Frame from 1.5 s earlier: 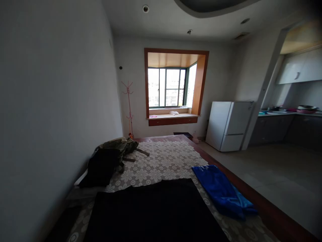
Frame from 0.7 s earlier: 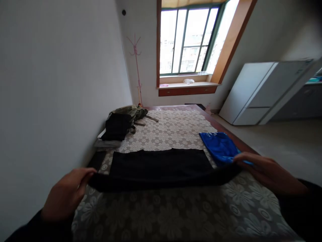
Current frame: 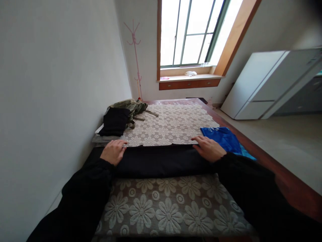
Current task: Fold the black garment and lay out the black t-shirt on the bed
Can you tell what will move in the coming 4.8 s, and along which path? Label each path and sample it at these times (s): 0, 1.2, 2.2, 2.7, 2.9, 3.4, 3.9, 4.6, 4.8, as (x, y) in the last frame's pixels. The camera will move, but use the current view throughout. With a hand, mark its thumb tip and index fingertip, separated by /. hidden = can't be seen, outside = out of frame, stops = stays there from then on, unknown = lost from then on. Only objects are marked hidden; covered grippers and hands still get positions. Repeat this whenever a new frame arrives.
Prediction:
plain black garment: (161, 161) (167, 158) (159, 161) (154, 160) (151, 160) (167, 160) (173, 160) stops
left hand: (126, 147)/(128, 144) (119, 159)/(115, 151) (119, 157)/(110, 150) unknown
right hand: (193, 145)/(190, 140) (126, 165)/(127, 153) (196, 151)/(194, 147) (202, 145)/(183, 148) (194, 140)/(175, 147) (176, 150)/(175, 148) (190, 157)/(189, 138) (179, 156)/(177, 145) (182, 155)/(183, 142)

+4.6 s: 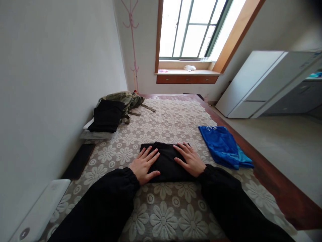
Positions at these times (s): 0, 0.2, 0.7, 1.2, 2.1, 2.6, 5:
plain black garment: (167, 162) (167, 162) (168, 162) (168, 162) (172, 154) (164, 156) (225, 144)
left hand: (160, 175)/(161, 155) (153, 162)/(153, 148) (145, 154)/(141, 152) (149, 153)/(142, 147) (145, 158)/(144, 169) (145, 153)/(144, 141) (143, 149)/(142, 142)
right hand: (176, 157)/(174, 145) (179, 156)/(180, 142) (185, 154)/(187, 148) (184, 154)/(187, 145) (188, 155)/(191, 135) (183, 157)/(180, 150) (210, 137)/(213, 137)

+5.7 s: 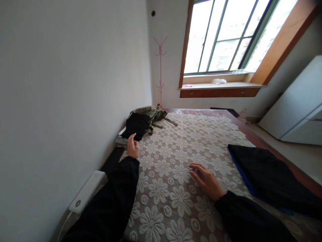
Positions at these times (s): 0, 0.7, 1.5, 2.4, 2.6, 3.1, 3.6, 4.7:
black printed t-shirt: (137, 126) (150, 136) (165, 175) outside (180, 208) (174, 205) stops
left hand: (136, 142)/(135, 133) (167, 145)/(166, 137) (130, 178)/(141, 170) (124, 153)/(126, 159) (143, 123)/(141, 114) (132, 198)/(128, 179) (116, 173)/(115, 178) (132, 168)/(128, 169)
right hand: (190, 173)/(187, 168) (194, 173)/(188, 169) (199, 198)/(194, 190) outside/(293, 181) (244, 127)/(242, 122) (237, 197)/(237, 185) (228, 181)/(227, 172) (233, 165)/(235, 163)

